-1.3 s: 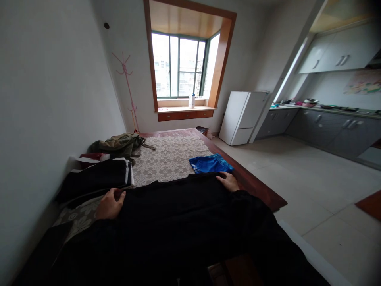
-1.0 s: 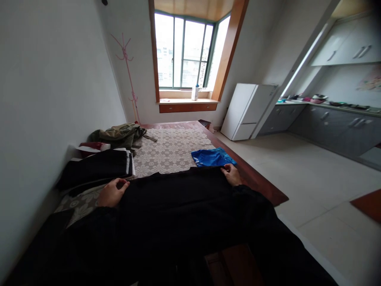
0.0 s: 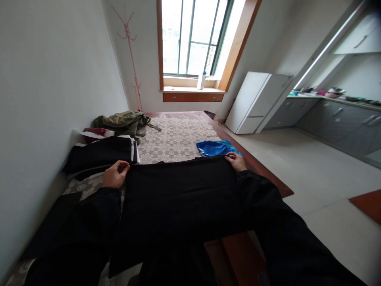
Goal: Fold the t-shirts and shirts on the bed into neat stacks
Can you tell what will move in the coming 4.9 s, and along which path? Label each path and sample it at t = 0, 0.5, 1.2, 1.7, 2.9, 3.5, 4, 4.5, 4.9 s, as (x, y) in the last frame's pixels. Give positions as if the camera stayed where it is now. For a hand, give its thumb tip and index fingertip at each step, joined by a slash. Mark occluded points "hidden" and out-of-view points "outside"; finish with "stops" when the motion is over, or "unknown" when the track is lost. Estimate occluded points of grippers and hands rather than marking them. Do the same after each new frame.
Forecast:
black t-shirt: (182, 203) (183, 203) (182, 194) (181, 195) (182, 197) (183, 200) (184, 198) (181, 189) (177, 181)
left hand: (130, 166)/(128, 166) (132, 171)/(131, 167) (165, 231)/(173, 208) (146, 232)/(160, 208) (105, 248)/(134, 224) (108, 257)/(132, 240) (120, 232)/(130, 228) unknown
right hand: (225, 156)/(227, 156) (221, 164)/(222, 154) (184, 226)/(174, 203) (235, 215)/(217, 193) (259, 212)/(248, 202) (259, 216)/(249, 208) (263, 221)/(252, 208) (257, 174)/(251, 176) (225, 157)/(225, 158)

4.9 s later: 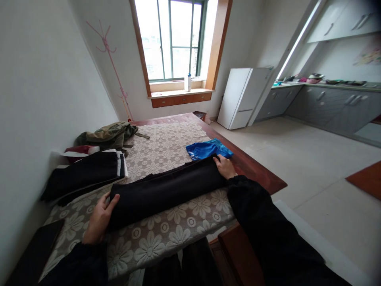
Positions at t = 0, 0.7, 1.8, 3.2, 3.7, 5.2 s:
black t-shirt: (170, 189) (171, 188) (176, 182) (177, 184) (171, 187) (177, 184)
left hand: (118, 193)/(116, 189) (121, 200)/(118, 191) (148, 186)/(147, 175) (137, 189)/(140, 177) (137, 189)/(140, 177) (169, 189)/(167, 176)
right hand: (215, 157)/(215, 158) (215, 158)/(217, 158) (213, 160)/(216, 157) (145, 203)/(143, 197) (201, 178)/(195, 174) (196, 172)/(193, 162)

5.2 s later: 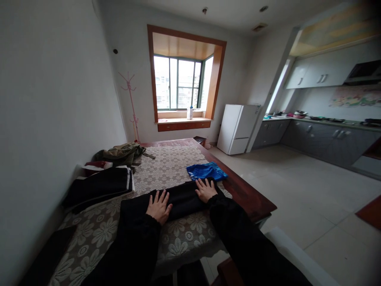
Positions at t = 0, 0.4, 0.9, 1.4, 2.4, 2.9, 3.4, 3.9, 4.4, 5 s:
right hand: (194, 191)/(192, 183) (176, 198)/(174, 188) (175, 196)/(174, 187) (173, 194)/(173, 186) unknown

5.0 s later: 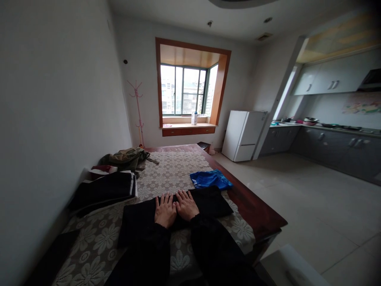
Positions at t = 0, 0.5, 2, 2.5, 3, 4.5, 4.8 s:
left hand: (174, 204)/(173, 195) (168, 206)/(165, 196) (145, 211)/(143, 202) (143, 214)/(146, 206) (144, 211)/(142, 201) (143, 211)/(143, 204) (140, 213)/(142, 205)
right hand: (177, 203)/(176, 194) (183, 200)/(184, 190) (202, 194)/(204, 185) stops

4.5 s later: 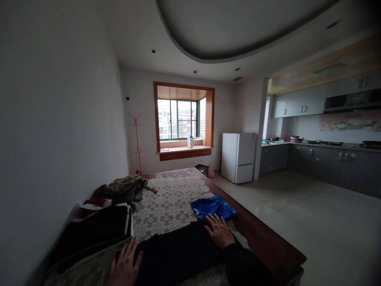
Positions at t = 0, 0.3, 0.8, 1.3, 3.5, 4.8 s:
black t-shirt: (177, 252) (178, 252) (178, 252) (178, 253) (172, 259) (152, 280)
left hand: (138, 256)/(138, 246) (135, 259)/(138, 247) (131, 266)/(142, 252) (136, 264)/(141, 250) (123, 267)/(122, 270) outside

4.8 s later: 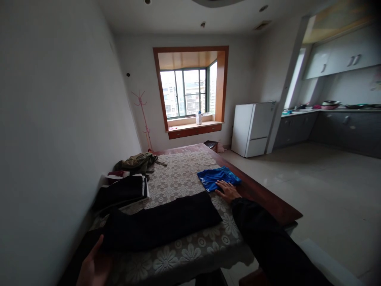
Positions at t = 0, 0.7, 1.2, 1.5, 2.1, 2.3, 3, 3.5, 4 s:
black t-shirt: (165, 223) hidden hidden hidden (176, 219) (174, 219) (181, 215) (182, 215) (185, 216)

